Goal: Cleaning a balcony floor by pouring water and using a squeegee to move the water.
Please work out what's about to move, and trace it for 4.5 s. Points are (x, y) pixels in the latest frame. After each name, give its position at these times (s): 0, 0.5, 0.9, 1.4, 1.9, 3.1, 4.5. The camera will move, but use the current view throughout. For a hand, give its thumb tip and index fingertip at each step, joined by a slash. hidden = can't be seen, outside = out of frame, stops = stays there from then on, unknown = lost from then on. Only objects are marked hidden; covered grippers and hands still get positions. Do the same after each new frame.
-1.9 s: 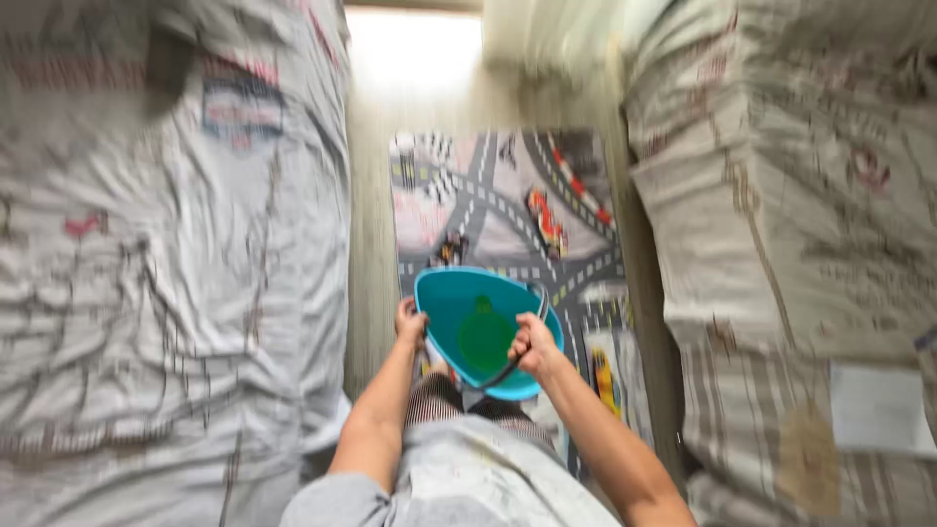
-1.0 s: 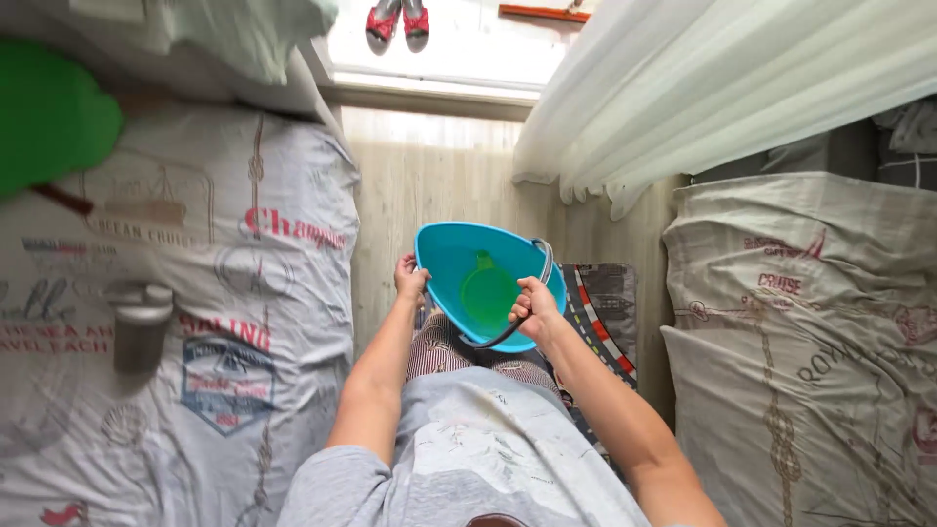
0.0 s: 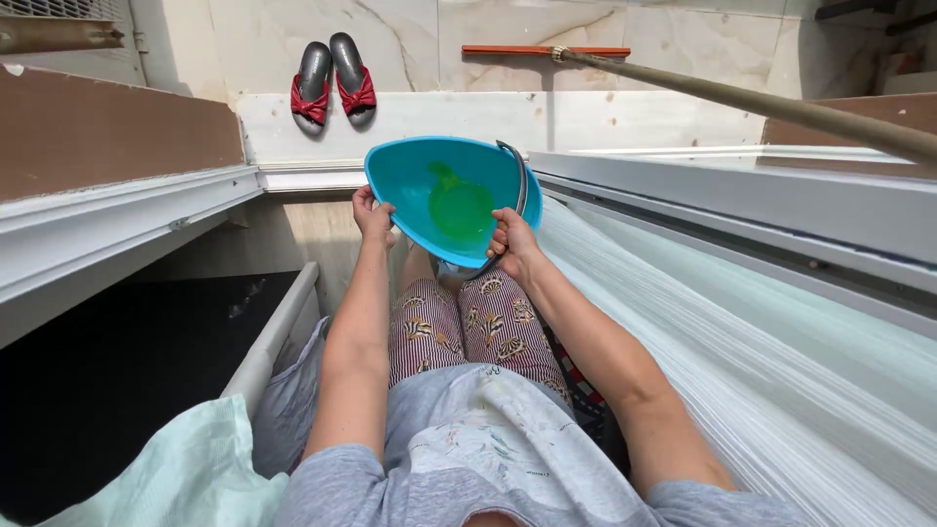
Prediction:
blue plastic bucket: (454, 198) (461, 96) (461, 87) (476, 97) stops
left hand: (393, 205)/(372, 185) (410, 134)/(391, 117) (412, 132)/(395, 119) (399, 168)/(369, 150) (151, 189)/(130, 171) outside outside
right hand: (495, 210)/(513, 231) (493, 103)/(511, 116) (493, 90)/(511, 103) (543, 129)/(561, 128) (411, 175)/(416, 144) (216, 113)/(220, 93) outside

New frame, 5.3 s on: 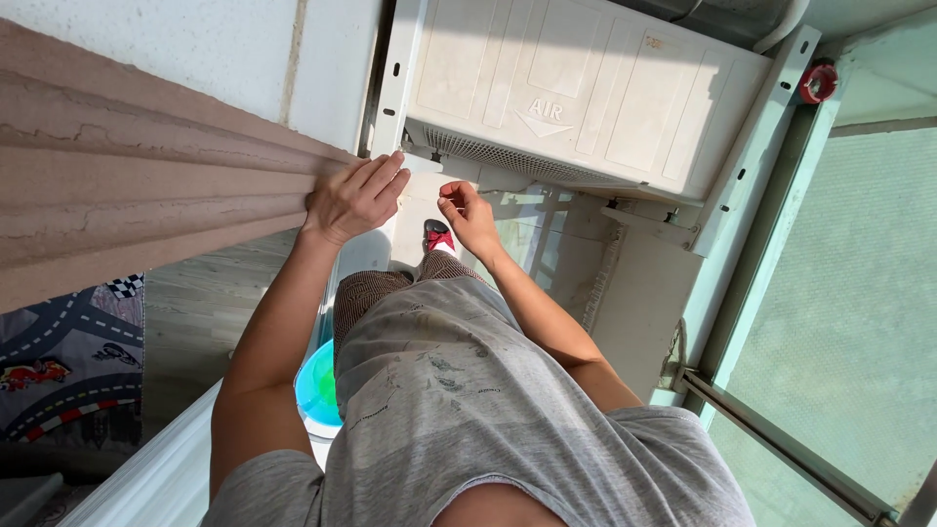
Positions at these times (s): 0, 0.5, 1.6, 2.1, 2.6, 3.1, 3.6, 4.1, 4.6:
left hand: (392, 184)/(401, 169) (396, 199)/(404, 182) (302, 421)/(310, 427) (332, 446)/(344, 448) (339, 464)/(339, 466) (403, 487)/(401, 491) (405, 456)/(402, 459) (369, 400)/(360, 416) (373, 405)/(368, 419)
right hand: (440, 200)/(445, 192) (416, 202)/(420, 194) (284, 364)/(283, 356) (304, 398)/(303, 390) (322, 407)/(321, 398) (359, 426)/(359, 415) (362, 366)/(362, 355) (350, 354)/(333, 335) (352, 345)/(349, 339)

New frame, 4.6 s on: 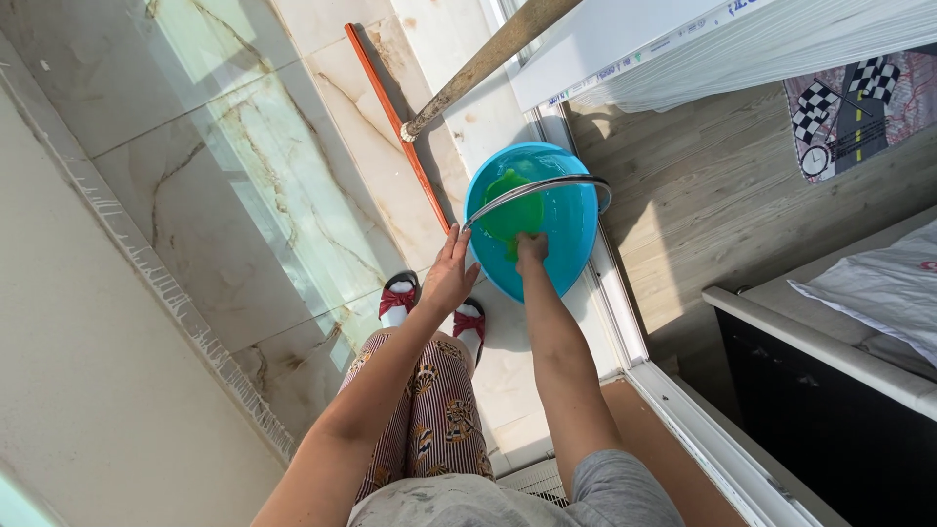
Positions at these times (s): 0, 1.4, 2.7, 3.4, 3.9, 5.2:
green plastic jug: (512, 209) (79, 308) outside outside outside outside
left hand: (479, 266)/(467, 229) (67, 325)/(79, 282) outside outside outside unknown
right hand: (520, 230)/(527, 229) (265, 267)/(280, 215) outside outside outside unknown

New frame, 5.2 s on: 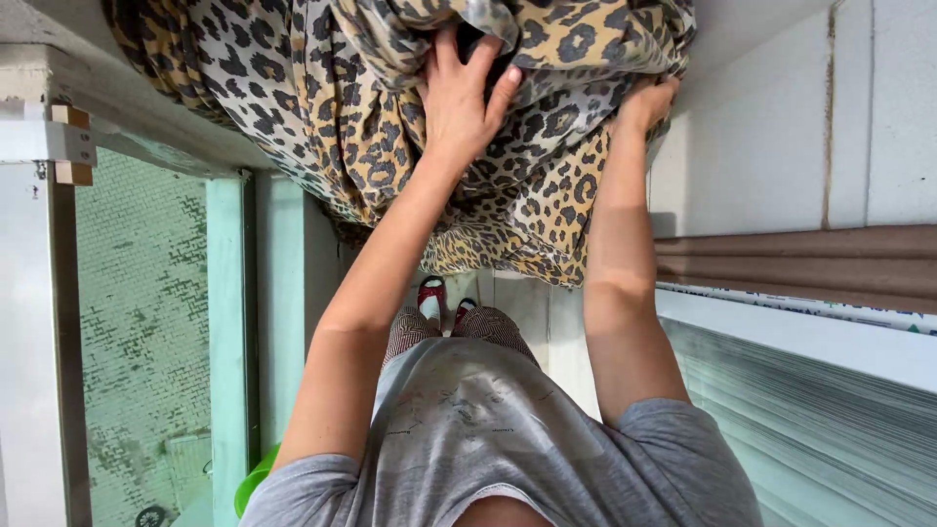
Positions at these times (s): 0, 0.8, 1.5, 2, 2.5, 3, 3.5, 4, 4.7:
leopard-print cloth: (439, 132) (440, 108) (429, 124) (465, 197) (520, 197) (507, 216) (503, 191) (524, 188) (530, 183)
left hand: (514, 74)/(497, 38) (554, 141)/(560, 63) (624, 152)/(654, 107) (531, 193)/(550, 172) (365, 255)/(354, 251) (373, 238)/(396, 227) (365, 233)/(387, 235) (380, 209)/(368, 194) (367, 191)/(385, 177)
right hand: (657, 77)/(661, 76) outside (654, 175)/(650, 170) (707, 178)/(720, 170) (474, 273)/(508, 251) (498, 273)/(483, 258) (431, 216)/(411, 209) (468, 244)/(449, 246) (467, 190)/(449, 178)

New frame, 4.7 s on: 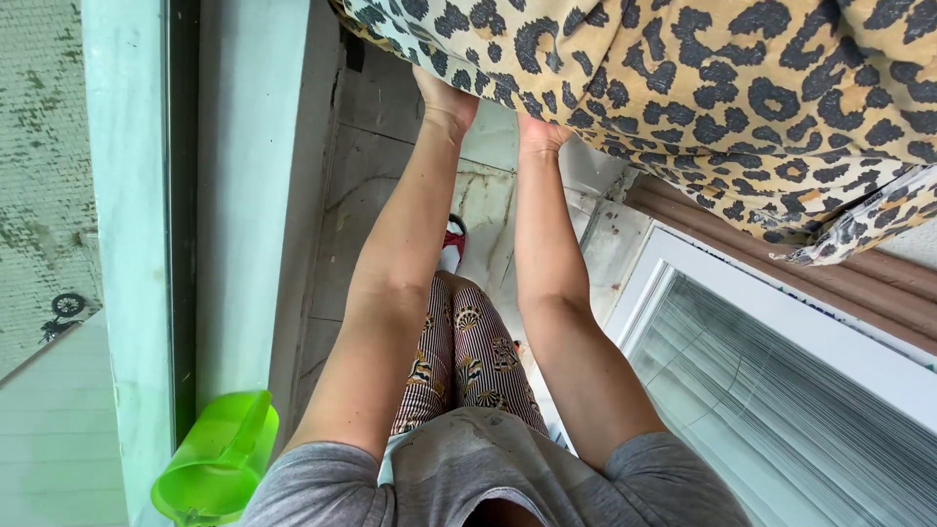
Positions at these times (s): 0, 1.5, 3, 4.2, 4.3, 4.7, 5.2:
green plastic jug: (215, 461) (215, 461) (215, 461) (307, 451) (317, 440) (327, 424) (361, 308)
leopard-print cloth: (688, 102) (571, 15) outside stops
left hand: (422, 29)/(459, 11) (692, 145)/(691, 158) (503, 391)/(476, 374) (342, 438)/(311, 437) (347, 427)/(317, 426) (347, 417)/(327, 418) (378, 321)/(340, 321)
right hand: (587, 81)/(561, 48) (813, 231)/(799, 223) (605, 387)/(599, 355) (328, 428)/(301, 405) (336, 421)/(318, 401) (341, 409)/(329, 389) (391, 289)/(383, 269)

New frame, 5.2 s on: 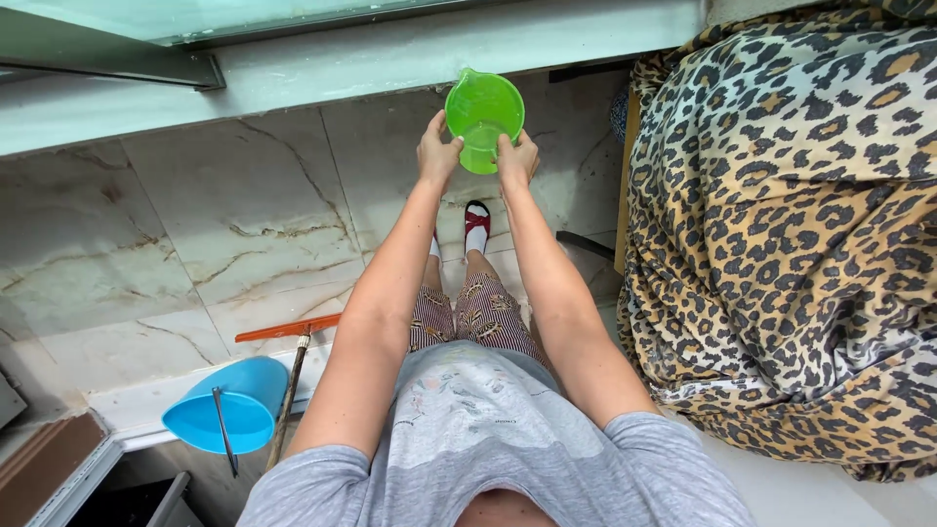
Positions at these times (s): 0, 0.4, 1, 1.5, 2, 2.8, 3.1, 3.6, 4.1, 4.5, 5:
green plastic jug: (485, 117) (585, 94) (538, 117) (562, 119) (577, 110) (584, 95) (579, 96) (497, 120) (377, 148) (290, 154) (245, 179)
leopard-print cloth: (791, 242) (791, 242) (791, 242) (833, 226) (830, 177) stops
left hand: (460, 137)/(441, 108) (571, 107)/(536, 88) (523, 146)/(510, 116) (539, 147)/(527, 116) (549, 125)/(533, 94) (569, 88)/(546, 80) (562, 91)/(538, 78) (474, 129)/(453, 116) (359, 162)/(336, 160) (270, 176)/(250, 176) (226, 196)/(205, 187)
right hand: (501, 135)/(505, 125) (598, 115)/(600, 108) (618, 95)/(628, 75) (632, 126)/(641, 108) (651, 17)/outside (612, 22)/(650, 0) (603, 24)/(644, 2) (556, 26)/(580, 5) (390, 90)/(371, 62) (299, 103)/(275, 68) (291, 82)/(305, 37)

